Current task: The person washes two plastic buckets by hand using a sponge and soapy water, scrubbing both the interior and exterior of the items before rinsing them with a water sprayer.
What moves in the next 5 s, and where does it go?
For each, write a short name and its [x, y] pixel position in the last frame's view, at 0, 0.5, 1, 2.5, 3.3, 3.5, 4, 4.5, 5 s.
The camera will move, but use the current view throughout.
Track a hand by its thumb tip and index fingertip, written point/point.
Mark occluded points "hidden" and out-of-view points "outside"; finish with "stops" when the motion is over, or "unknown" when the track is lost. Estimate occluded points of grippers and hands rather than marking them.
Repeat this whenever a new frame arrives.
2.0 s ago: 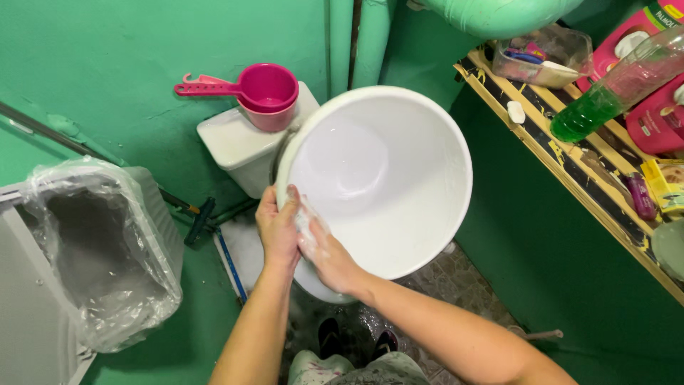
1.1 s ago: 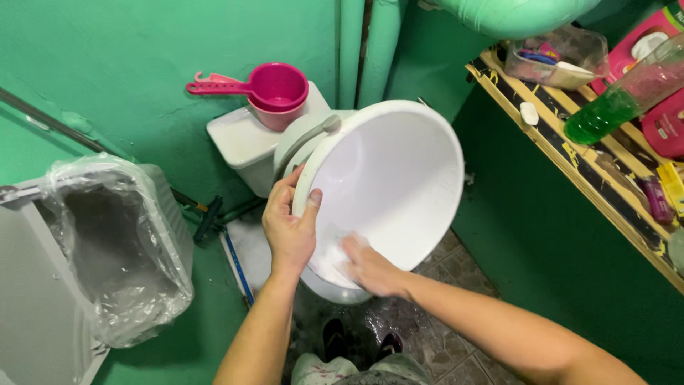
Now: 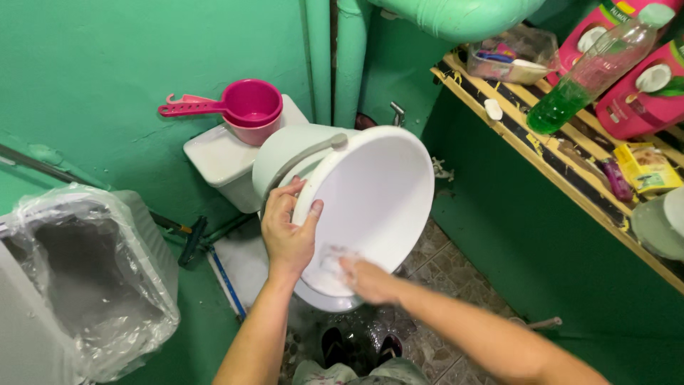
white plastic bucket with grey handle: [346, 205] [376, 221] [388, 227] [398, 215] [404, 213] [396, 213] [396, 214] [392, 214] [396, 207]
soapy blue sponge: [338, 261] [329, 254] [370, 203] [356, 181] [334, 173] [352, 153] [365, 152] [320, 236] [396, 209]
left hand: [319, 203]/[306, 208] [327, 209]/[318, 212] [337, 219]/[331, 216] [321, 221]/[316, 207] [317, 223]/[315, 200] [312, 222]/[308, 199] [311, 219]/[310, 204] [324, 210]/[318, 202] [329, 198]/[333, 177]
right hand: [341, 274]/[326, 262] [320, 258]/[316, 252] [357, 218]/[353, 197] [345, 202]/[338, 182] [335, 190]/[325, 177] [341, 174]/[335, 153] [362, 166]/[358, 150] [317, 237]/[315, 232] [401, 206]/[393, 201]

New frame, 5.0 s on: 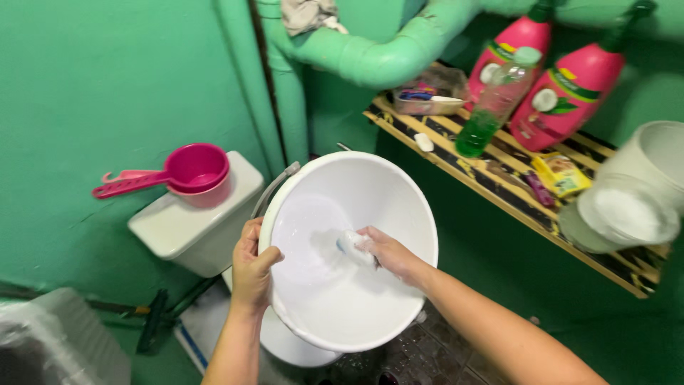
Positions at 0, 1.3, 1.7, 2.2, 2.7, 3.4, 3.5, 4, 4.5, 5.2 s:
white plastic bucket with grey handle: [347, 249] [422, 257] [402, 275] [436, 285] [421, 279] [377, 283] [362, 280] [325, 279] [301, 279] [286, 282]
soapy blue sponge: [354, 247] [380, 241] [598, 201] [601, 205] [634, 184] [383, 216] [358, 238] [331, 241] [305, 248] [309, 201]
left hand: [280, 253]/[282, 231] [360, 249]/[361, 242] [406, 241]/[400, 240] [429, 248]/[422, 248] [421, 257]/[416, 245] [376, 265]/[366, 240] [368, 266]/[359, 245] [336, 268]/[326, 243] [310, 273]/[299, 243] [298, 288]/[292, 264]
right hand: [357, 244]/[351, 239] [387, 246]/[382, 244] [600, 222]/[603, 202] [605, 223]/[592, 204] [663, 182]/[658, 169] [386, 241]/[376, 215] [373, 261]/[360, 233] [343, 261]/[334, 236] [320, 267]/[311, 246] [306, 198]/[301, 194]

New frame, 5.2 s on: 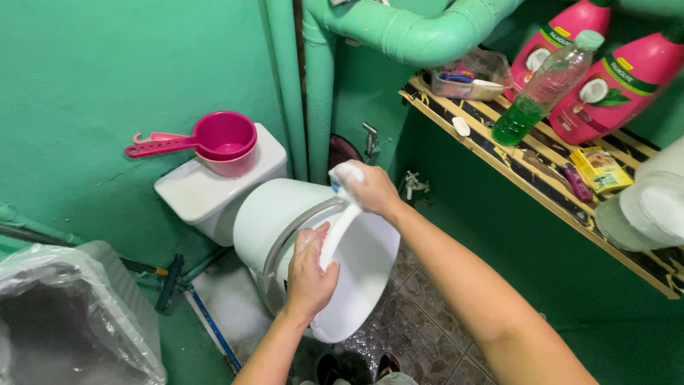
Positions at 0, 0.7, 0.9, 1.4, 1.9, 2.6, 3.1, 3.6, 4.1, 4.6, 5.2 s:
white plastic bucket with grey handle: [317, 255] [340, 248] [355, 243] [355, 254] [338, 244] [341, 244] [321, 242] [327, 248] [338, 247] [340, 252] [329, 256]
soapy blue sponge: [344, 179] [357, 182] [345, 193] [353, 214] [346, 213] [353, 208] [353, 204] [356, 209] [354, 214] [354, 207] [377, 199]
left hand: [330, 262]/[326, 237] [327, 262]/[313, 252] [341, 252]/[314, 222] [342, 238]/[331, 226] [340, 237]/[329, 227] [338, 236]/[327, 232] [333, 242]/[323, 237] [335, 247]/[323, 242] [338, 243]/[325, 234] [337, 242]/[323, 234] [335, 250]/[326, 241]
right hand: [342, 175]/[335, 171] [352, 176]/[355, 182] [337, 191]/[347, 191] [350, 224]/[350, 211] [349, 236]/[344, 220] [357, 218]/[352, 209] [350, 217]/[347, 206] [348, 231]/[344, 219] [353, 236]/[342, 231] [358, 233]/[345, 225] [365, 216]/[365, 207]

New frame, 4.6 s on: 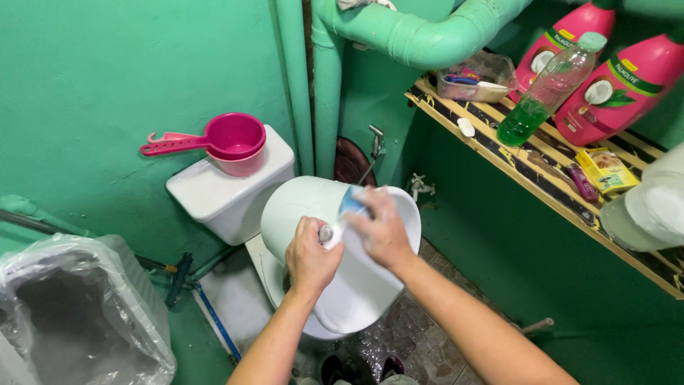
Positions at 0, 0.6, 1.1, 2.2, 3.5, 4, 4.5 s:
white plastic bucket with grey handle: [340, 248] [329, 252] [338, 244] [351, 224] [339, 220] [345, 224] [335, 214]
soapy blue sponge: [354, 204] [376, 197] [396, 179] [385, 179] [404, 178] [344, 208] [415, 177]
left hand: [337, 239]/[323, 230] [335, 247]/[326, 237] [325, 245]/[313, 237] [339, 249]/[335, 236] [322, 260]/[315, 250] [346, 223]/[340, 208] [341, 241]/[336, 232]
right hand: [357, 231]/[344, 222] [364, 213]/[364, 205] [396, 179]/[393, 172] [379, 172]/[383, 173] [405, 169]/[403, 172] [336, 203]/[346, 200] [417, 176]/[413, 168]

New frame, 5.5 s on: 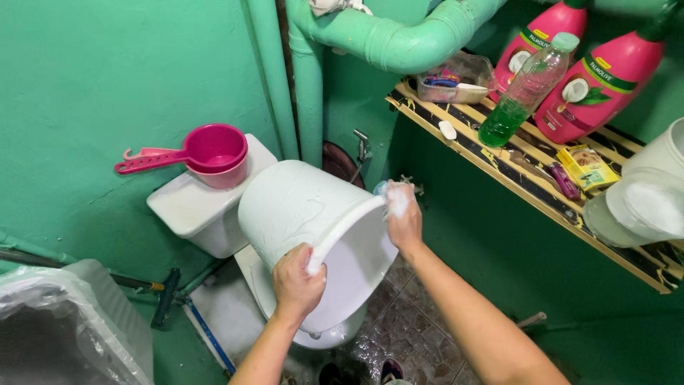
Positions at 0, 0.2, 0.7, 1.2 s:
white plastic bucket with grey handle: [318, 240] [318, 241] [322, 243] [336, 235]
soapy blue sponge: [389, 196] [345, 215] [351, 217] [359, 239]
left hand: [318, 265]/[312, 260] [322, 262]/[315, 257] [332, 266]/[324, 260] [344, 268]/[340, 261]
right hand: [388, 201]/[379, 190] [345, 227]/[340, 222] [358, 220]/[355, 214] [353, 242]/[355, 233]

